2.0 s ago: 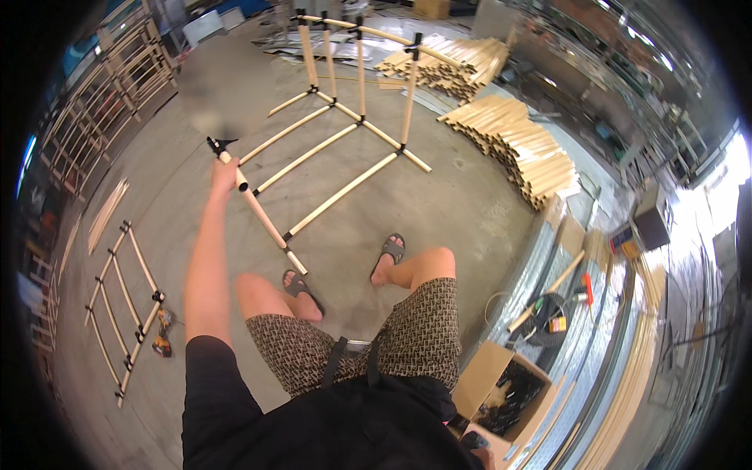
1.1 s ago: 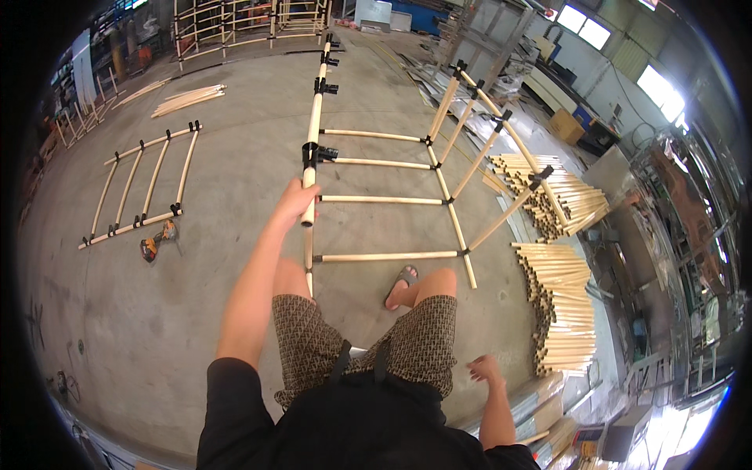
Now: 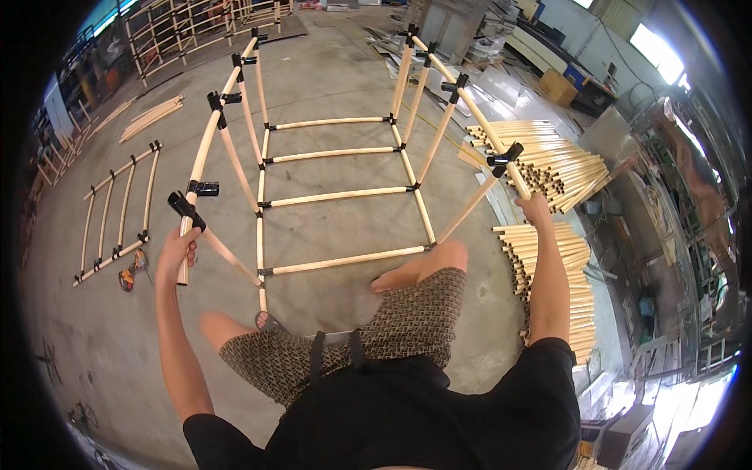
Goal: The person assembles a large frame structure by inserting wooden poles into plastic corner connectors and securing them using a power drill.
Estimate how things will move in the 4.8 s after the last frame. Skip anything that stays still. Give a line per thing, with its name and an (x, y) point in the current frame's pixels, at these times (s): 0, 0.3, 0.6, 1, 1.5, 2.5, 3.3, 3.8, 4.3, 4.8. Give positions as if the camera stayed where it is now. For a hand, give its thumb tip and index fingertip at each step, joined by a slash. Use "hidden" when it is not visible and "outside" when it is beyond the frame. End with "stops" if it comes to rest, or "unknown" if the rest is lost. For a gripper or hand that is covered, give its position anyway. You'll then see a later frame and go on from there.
large pole frame with black connectors: (341, 188) (339, 179) (347, 165) (326, 167) (327, 183) (309, 186) (413, 223) (491, 220) (411, 190) (392, 164)
left hand: (198, 229)/(193, 237) (197, 230)/(192, 237) (191, 238)/(187, 243) (193, 254)/(192, 262) (231, 313)/(229, 317) (317, 447)/(311, 448) outside (198, 454)/outside (199, 365)/(209, 378) (215, 368)/(229, 381)
right hand: (515, 200)/(526, 208) (512, 201)/(523, 204) (508, 197)/(516, 203) (492, 157)/(499, 161) (508, 184)/(516, 189) (511, 314)/(514, 316) (582, 283)/(575, 279) (605, 220)/(603, 229) (546, 222)/(548, 231) (540, 220)/(543, 226)

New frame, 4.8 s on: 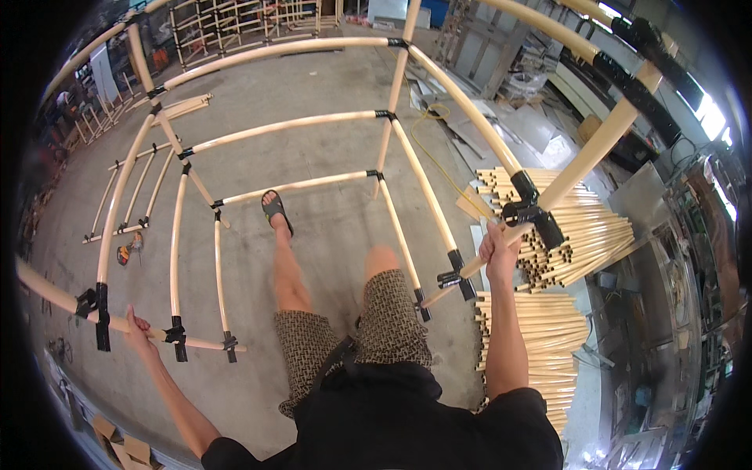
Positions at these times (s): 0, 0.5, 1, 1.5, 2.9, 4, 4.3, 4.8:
large pole frame with black connectors: (288, 129) (288, 137) (285, 136) (305, 147) (295, 193) stops
pair of beige poles: hidden hidden hidden hidden hidden (532, 337) (536, 332) (526, 318)
left hand: (127, 306)/(135, 324) (117, 263)/(119, 280) (178, 278)/(161, 263) (250, 395)/(252, 398) (380, 205)/(379, 231) (377, 208)/(386, 234) (380, 208)/(391, 235) (385, 216)/(389, 235)
right hand: (487, 222)/(492, 231) (439, 193)/(438, 206) (408, 196)/(418, 197) (402, 231)/(428, 203) (497, 336)/(497, 347) (494, 345)/(505, 358) (496, 341)/(499, 352) (487, 319)/(486, 327)

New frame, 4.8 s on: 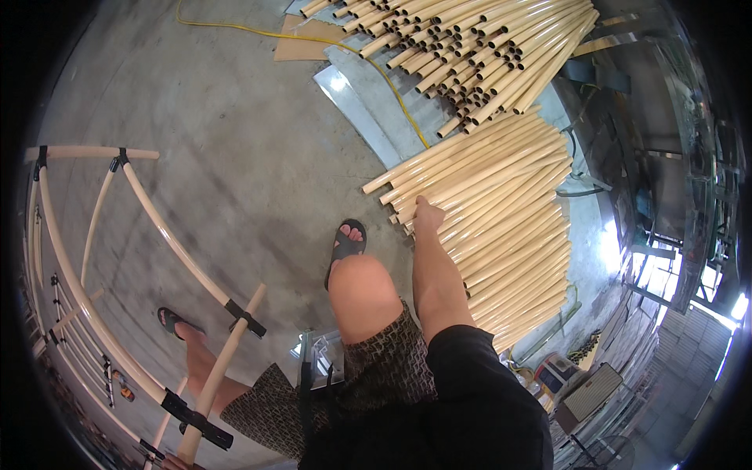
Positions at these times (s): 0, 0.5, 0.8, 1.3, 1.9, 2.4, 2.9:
large pole frame with black connectors: (106, 305) (110, 306) (107, 303) (97, 302) (90, 275) (81, 315) (75, 351)
pair of beige poles: (482, 180) (476, 179) (473, 182) (471, 181) (488, 196) (480, 311) (369, 431)
left hand: outside outside outside outside outside (151, 449)/(152, 429) (360, 429)/(362, 428)
right hand: (418, 201)/(422, 210) (415, 202)/(423, 214) (409, 205)/(418, 217) (405, 197)/(418, 206) (450, 222)/(442, 217) (467, 341)/(443, 320) (407, 458)/(372, 439)

